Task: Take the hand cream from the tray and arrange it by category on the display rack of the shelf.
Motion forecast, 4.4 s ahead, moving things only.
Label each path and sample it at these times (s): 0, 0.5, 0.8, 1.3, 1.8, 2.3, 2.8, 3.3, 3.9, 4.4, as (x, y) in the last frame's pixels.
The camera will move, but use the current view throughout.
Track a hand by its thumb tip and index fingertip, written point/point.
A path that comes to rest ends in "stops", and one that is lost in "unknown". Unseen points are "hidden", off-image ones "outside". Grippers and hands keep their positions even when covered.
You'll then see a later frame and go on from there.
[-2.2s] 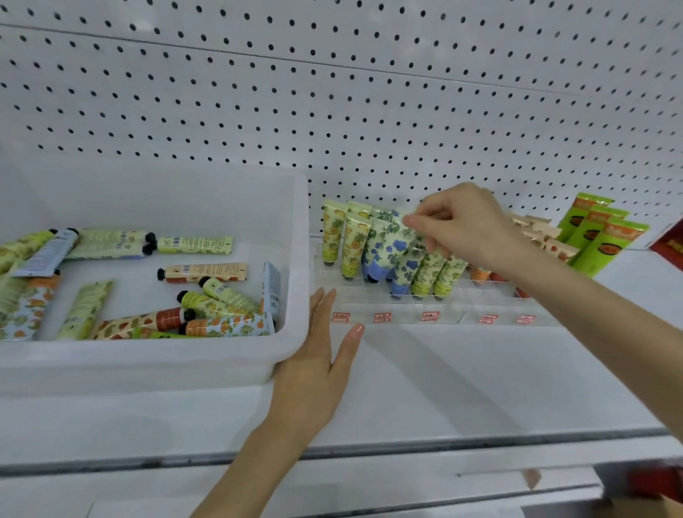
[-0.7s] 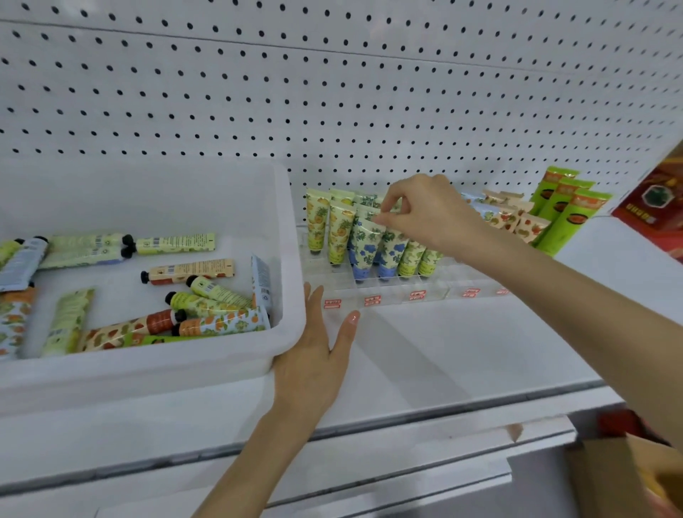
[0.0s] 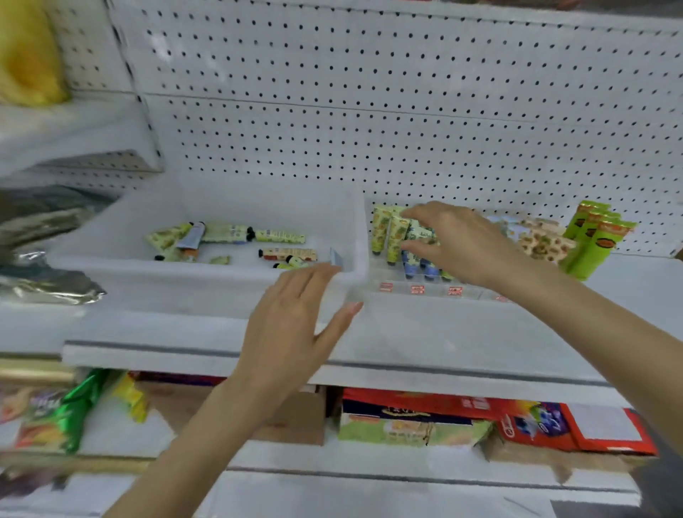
blue floral hand cream tube: (224, 237) (224, 237) (224, 237) (222, 240) (201, 199) (183, 181) (194, 194) (186, 190) (185, 184) (169, 196)
yellow-green fruit-print hand cream tube: (279, 236) (279, 236) (279, 236) (279, 236) (279, 236) (279, 236) (279, 234) (240, 191) (199, 198) (184, 209)
left hand: (354, 297)/(339, 267) (201, 224)/(200, 212) (161, 191)/(171, 181) (156, 189)/(170, 184) (154, 187)/(174, 181) (174, 183)/(186, 187) (189, 194)/(199, 196) (186, 190)/(194, 195) (182, 188)/(191, 195) (187, 211)/(196, 217)
right hand: (400, 241)/(401, 207) (291, 227)/(300, 214) (239, 212)/(250, 204) (230, 241)/(239, 237) (217, 189)/(214, 190) (206, 175)/(210, 175) (279, 239)/(284, 232) (244, 190)/(242, 188) (202, 194)/(202, 184) (184, 183)/(189, 185)

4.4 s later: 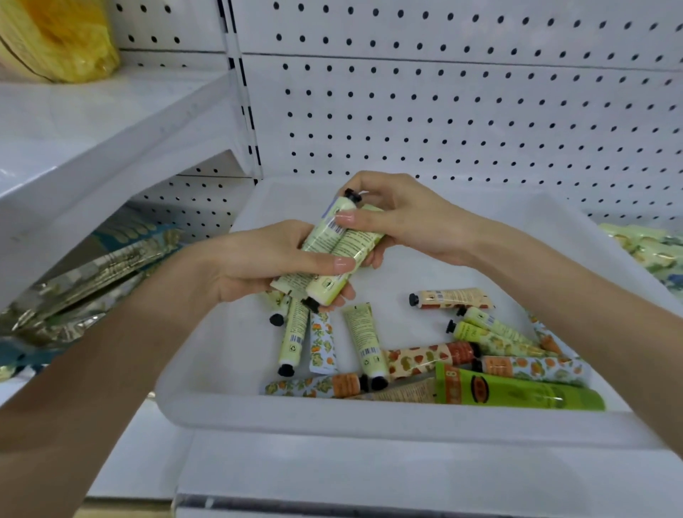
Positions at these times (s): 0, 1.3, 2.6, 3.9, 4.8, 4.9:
blue floral hand cream tube: (320, 239) (294, 211) (312, 218) outside outside outside
yellow-green fruit-print hand cream tube: (344, 260) (322, 217) (337, 232) outside outside outside
light green leaf-print hand cream tube: (366, 344) (376, 324) hidden hidden hidden hidden
beige strawberry hand cream tube: (450, 299) (450, 299) (450, 299) outside outside outside
left hand: (361, 271)/(361, 272) (332, 227)/(336, 217) (353, 261)/(351, 251) outside outside outside
right hand: (337, 213)/(335, 212) (372, 293)/(369, 288) (423, 287)/(425, 279) outside outside outside

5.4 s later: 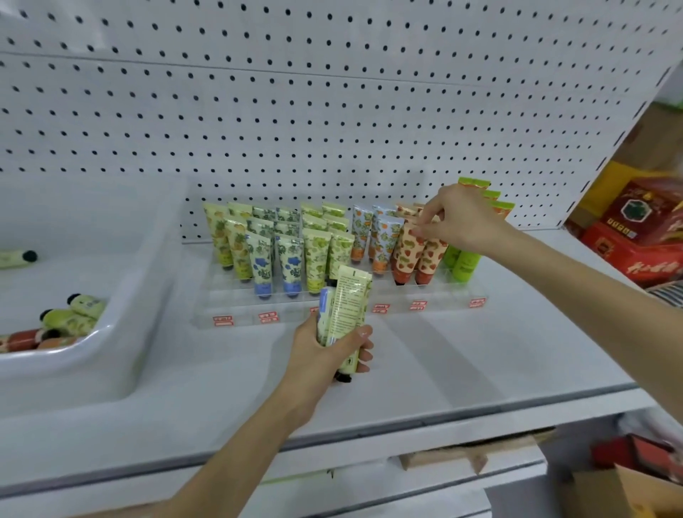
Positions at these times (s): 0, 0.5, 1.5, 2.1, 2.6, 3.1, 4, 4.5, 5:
blue floral hand cream tube: (326, 314) (326, 313) (325, 311) (304, 333) (225, 343) (171, 338) (165, 338) stops
yellow-green fruit-print hand cream tube: (349, 315) (349, 313) (350, 312) (336, 331) (303, 300) (238, 252) (213, 240) (214, 246) (204, 248)
light green leaf-print hand cream tube: hidden hidden hidden (327, 367) (253, 346) (197, 342) (190, 340) (189, 340) (194, 341)
beige strawberry hand cream tube: (408, 251) (408, 252) (380, 250) stops
left hand: (369, 329)/(361, 316) (370, 328)/(362, 317) (371, 326)/(363, 316) (344, 355)/(347, 337) (270, 358)/(272, 333) (200, 340)/(207, 327) (195, 340)/(199, 329) (194, 340)/(198, 330) (200, 345)/(204, 329)
right hand: (411, 226)/(416, 225) (411, 228)/(416, 226) (374, 258)/(373, 257) (347, 297)/(345, 304) (318, 278)/(320, 269) (242, 210)/(253, 218) (202, 205)/(209, 207) (204, 223)/(212, 221) (190, 207)/(202, 207)

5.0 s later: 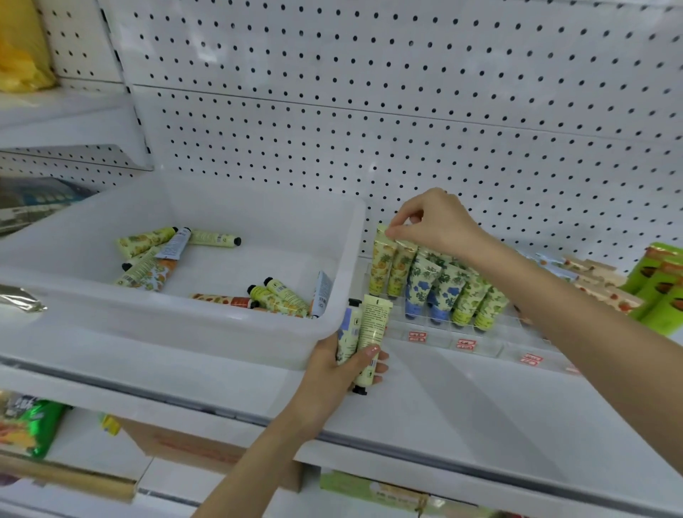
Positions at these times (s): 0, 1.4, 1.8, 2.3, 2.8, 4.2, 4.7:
blue floral hand cream tube: (348, 333) (422, 357) (408, 339) (423, 354) (430, 358) (440, 367) (439, 367)
light green leaf-print hand cream tube: (370, 341) (466, 356) (506, 313) (498, 311) (495, 313) stops
left hand: (375, 345)/(379, 332) (451, 384)/(448, 362) (413, 333)/(424, 349) (416, 342)/(426, 349) (425, 354)/(418, 336) (428, 358)/(415, 340) (429, 358)/(415, 339)
right hand: (385, 228)/(391, 230) (499, 342)/(512, 352) (534, 281)/(537, 290) (515, 288)/(519, 293) (503, 295)/(511, 291) (504, 298)/(518, 299) (502, 294)/(514, 293)

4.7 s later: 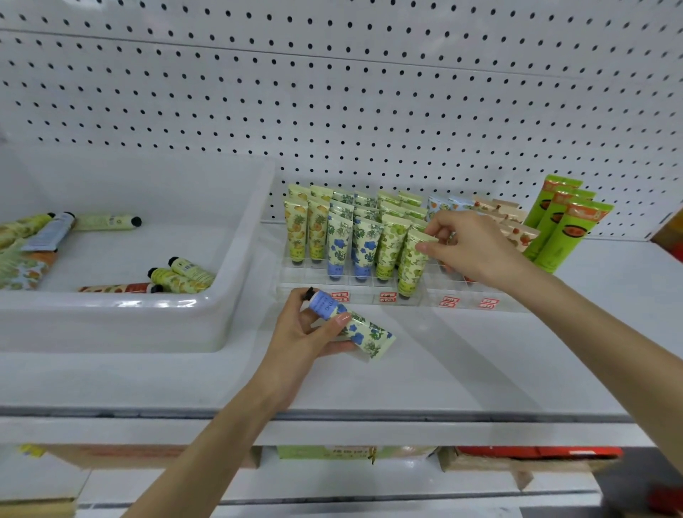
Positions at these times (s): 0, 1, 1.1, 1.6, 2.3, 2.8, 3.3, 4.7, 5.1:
blue floral hand cream tube: (350, 324) (332, 297) (347, 279) (356, 255) (356, 264) (357, 263) (305, 263) hidden hidden
light green leaf-print hand cream tube: (412, 263) (400, 285) (400, 285) (400, 285) (400, 285) (400, 285) (400, 285) hidden hidden
pale blue hand cream tube: (49, 232) (49, 232) (49, 232) (49, 232) (49, 232) (49, 232) (49, 232) (24, 183) outside
left hand: (346, 316)/(333, 300) (322, 302)/(320, 299) (313, 300)/(315, 290) (316, 327)/(303, 279) (317, 325)/(305, 282) (318, 325)/(306, 281) (282, 285)/(283, 226) outside outside
right hand: (415, 242)/(426, 239) (365, 298)/(366, 305) (380, 275)/(378, 278) (383, 239)/(375, 248) (374, 250)/(376, 234) (375, 244)/(377, 229) (263, 183)/(261, 183) (20, 180)/(39, 188) outside

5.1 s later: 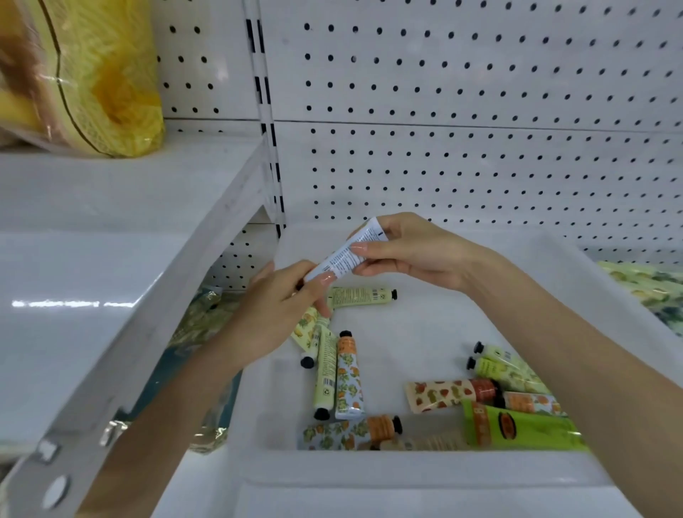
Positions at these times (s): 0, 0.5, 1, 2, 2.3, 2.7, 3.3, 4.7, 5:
pale blue hand cream tube: (345, 254) (326, 235) (322, 224) (364, 237) (345, 246) (261, 227) (281, 237) (315, 241) (315, 237)
light green hand cream tube: (362, 296) (355, 296) (380, 279) (378, 271) (360, 282) (294, 247) (305, 261) (331, 318) (330, 321)
light green hand cream tube: (324, 373) (324, 373) (324, 373) (324, 373) (324, 373) (324, 373) (327, 372) (344, 246) (340, 245)
blue orange-print hand cream tube: (348, 376) (348, 376) (348, 376) (348, 376) (348, 376) (348, 376) (350, 380) (365, 280) (363, 280)
left hand: (339, 267)/(339, 280) (311, 259)/(315, 276) (307, 251)/(317, 260) (372, 268)/(386, 267) (376, 278)/(383, 270) (297, 246)/(307, 233) (311, 261)/(314, 247) (352, 267)/(357, 262) (356, 274)/(359, 263)
right hand: (354, 251)/(345, 251) (380, 299)/(378, 290) (396, 274)/(398, 269) (375, 214)/(375, 229) (357, 222)/(356, 236) (350, 271)/(350, 281) (332, 347)/(333, 339) (359, 211)/(364, 232) (357, 212)/(360, 229)

